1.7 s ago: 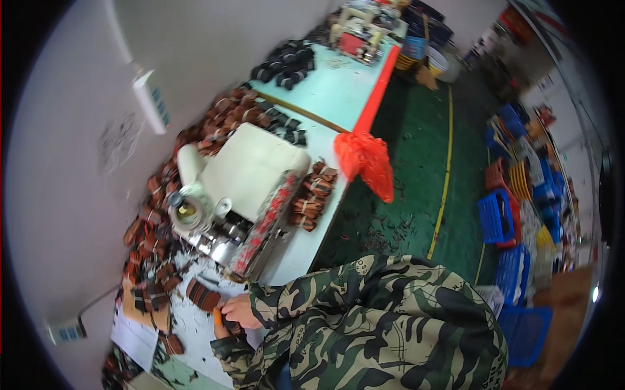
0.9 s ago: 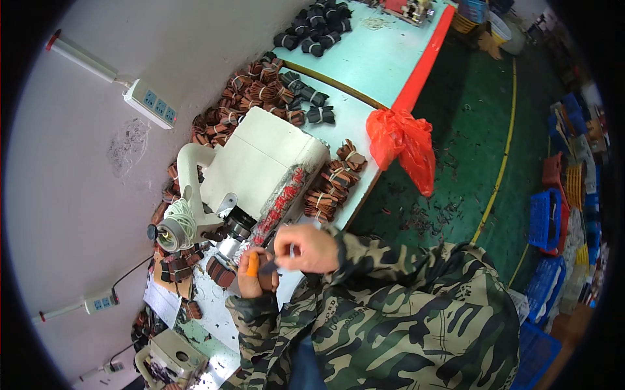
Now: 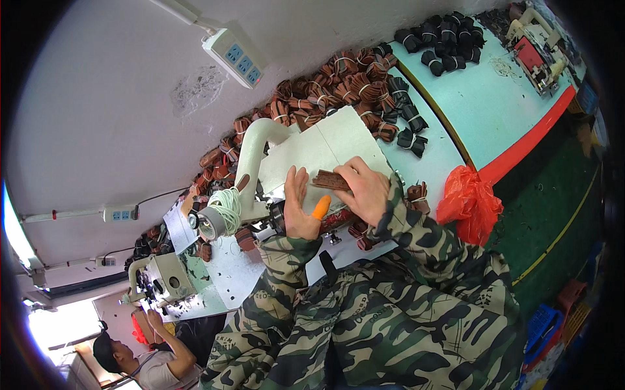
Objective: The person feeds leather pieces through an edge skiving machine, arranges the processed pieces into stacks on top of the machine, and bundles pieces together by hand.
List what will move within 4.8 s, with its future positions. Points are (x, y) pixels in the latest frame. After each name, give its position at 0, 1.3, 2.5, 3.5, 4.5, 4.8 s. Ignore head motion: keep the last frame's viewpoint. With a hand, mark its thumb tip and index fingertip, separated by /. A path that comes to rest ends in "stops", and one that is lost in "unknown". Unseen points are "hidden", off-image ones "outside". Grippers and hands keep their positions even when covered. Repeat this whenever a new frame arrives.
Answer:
stack of brown and black leather pieces: (333, 181) (292, 280) (286, 243) (314, 282) (309, 283) (307, 285)
left hand: (326, 197)/(293, 167) (274, 248)/(269, 237) (275, 240)/(290, 232) (306, 273)/(314, 280) (301, 278)/(310, 282) (298, 278)/(306, 283)
right hand: (339, 193)/(339, 172) (292, 273)/(295, 266) (292, 240)/(294, 229) (304, 197)/(306, 194) (309, 181)/(313, 180) (308, 183)/(312, 182)

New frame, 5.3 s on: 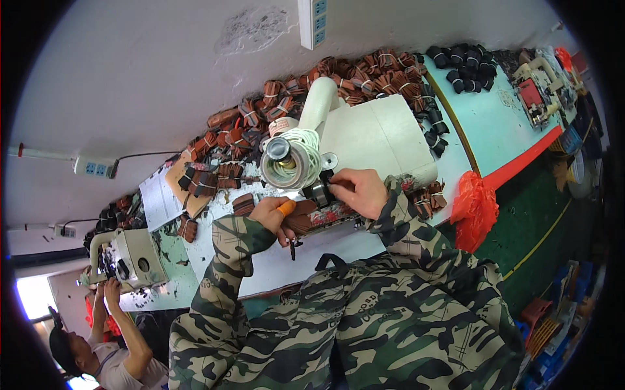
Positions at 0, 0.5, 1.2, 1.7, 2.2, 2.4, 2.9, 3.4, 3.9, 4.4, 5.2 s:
stack of brown and black leather pieces: (301, 216) (308, 219) (297, 218) (313, 218) (298, 214) (306, 217) (299, 214) (340, 208) (342, 207) (357, 140) (371, 171)
left hand: (292, 203)/(299, 211) (300, 196)/(308, 204) (292, 200)/(299, 207) (305, 201)/(313, 205) (293, 199)/(300, 201) (296, 204)/(303, 209) (288, 202)/(296, 204) (291, 198)/(298, 201) (293, 206)/(299, 209) (316, 216)/(318, 218) (353, 179)/(341, 139)
right hand: (334, 188)/(333, 182) (340, 195)/(336, 185) (341, 207)/(340, 198) (340, 202)/(336, 196) (350, 200)/(347, 197) (341, 199)/(337, 193) (348, 197)/(344, 193) (348, 201)/(343, 198) (350, 202)/(346, 196) (371, 148)/(367, 138) (379, 184)/(378, 167)

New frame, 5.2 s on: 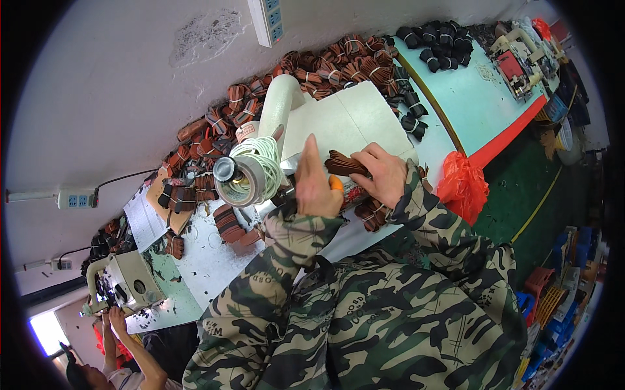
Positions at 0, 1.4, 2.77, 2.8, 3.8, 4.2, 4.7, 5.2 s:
stack of brown and black leather pieces: (346, 165) (283, 225) (291, 219) (286, 217) (311, 207) (311, 205) (311, 202) (304, 202)
left hand: (327, 175)/(308, 136) (271, 213)/(283, 224) (271, 203)/(284, 211) (273, 202)/(286, 210) (270, 206)/(282, 212) (266, 210)/(276, 212) (264, 210)/(274, 215) (271, 203)/(278, 213)
right hand: (356, 177)/(352, 159) (297, 209)/(305, 205) (313, 203)/(310, 195) (314, 202)/(311, 194) (319, 207)/(314, 198) unknown

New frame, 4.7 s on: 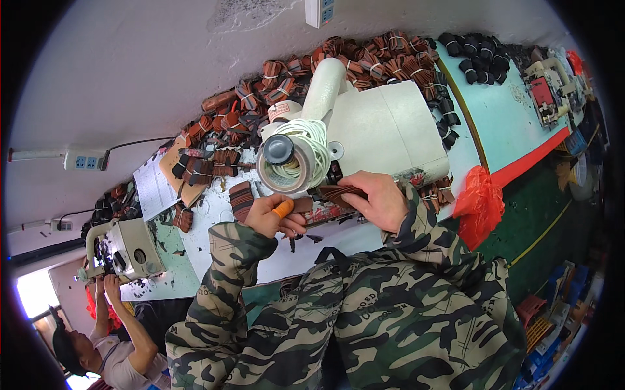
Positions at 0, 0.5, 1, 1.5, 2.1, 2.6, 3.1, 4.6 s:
stack of brown and black leather pieces: (338, 194) (330, 193) (369, 155) (391, 141) (380, 139) (389, 130) stops
stack of brown leather pieces: hidden hidden hidden hidden hidden (251, 212) (253, 215) (235, 226)
left hand: (284, 195)/(294, 201) (293, 189)/(298, 200) (261, 167)/(263, 165) (270, 166)/(266, 160) (249, 233)/(239, 225) (273, 224)/(264, 212) (278, 227)/(269, 224) (235, 221)/(240, 218)
right hand: (346, 195)/(343, 183) (342, 197)/(335, 179) (372, 174)/(376, 165) (398, 162)/(401, 150) (388, 146)/(397, 129) (339, 202)/(334, 177) (252, 237)/(246, 232) (262, 210)/(258, 200)

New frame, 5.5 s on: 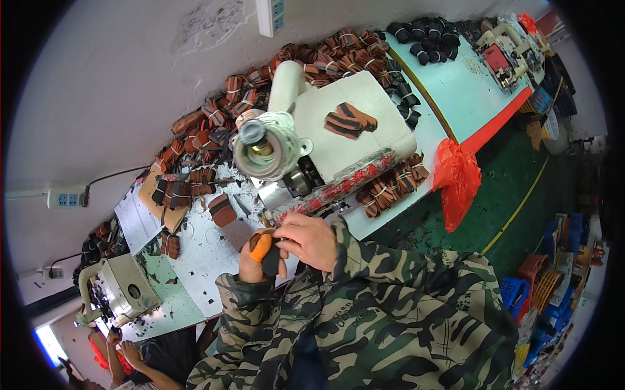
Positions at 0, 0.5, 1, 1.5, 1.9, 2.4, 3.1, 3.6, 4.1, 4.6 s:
stack of brown leather pieces: (267, 251) (327, 203) (326, 176) (322, 154) (329, 160) (337, 151) (348, 154) (330, 153) (347, 160) (367, 147)
left hand: (260, 237)/(275, 231) (330, 193)/(335, 188) (342, 173)/(329, 151) (328, 148)/(321, 141) (330, 146)/(323, 142) (346, 158)/(342, 144) (328, 145)/(336, 137) (334, 166)/(315, 131) (348, 173)/(332, 136) (348, 159)/(337, 121)
right hand: (282, 245)/(277, 235) (351, 221)/(355, 218) (344, 189)/(336, 185) (332, 170)/(326, 145) (349, 175)/(354, 168) (344, 174)/(339, 167) (346, 164)/(337, 155) (342, 160)/(343, 148) (351, 172)/(354, 151) (367, 158)/(372, 138)

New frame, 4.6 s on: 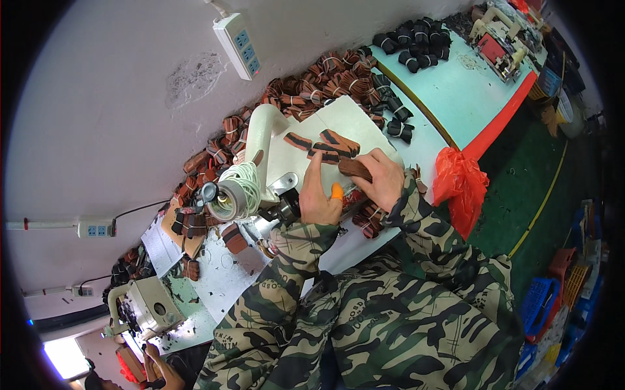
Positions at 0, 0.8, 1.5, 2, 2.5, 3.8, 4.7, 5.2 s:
stack of brown and black leather pieces: (332, 146) (325, 145) (320, 141) (332, 141) stops
stack of brown leather pieces: (355, 170) (308, 233) (303, 245) (304, 239) (297, 238) (272, 240) (271, 243) (282, 240)
left hand: (335, 185)/(318, 151) (322, 231)/(316, 226) (317, 246)/(306, 238) (303, 249)/(294, 235) (287, 247)/(296, 230) (258, 217)/(269, 217) (260, 220)/(270, 220) (268, 222)/(278, 222)
right hand: (356, 181)/(358, 161) (341, 169)/(336, 164) (325, 142)/(324, 135) (303, 248)/(299, 225) (304, 232)/(299, 219) (309, 216)/(307, 214) (310, 213)/(308, 209) (304, 216)/(302, 210)

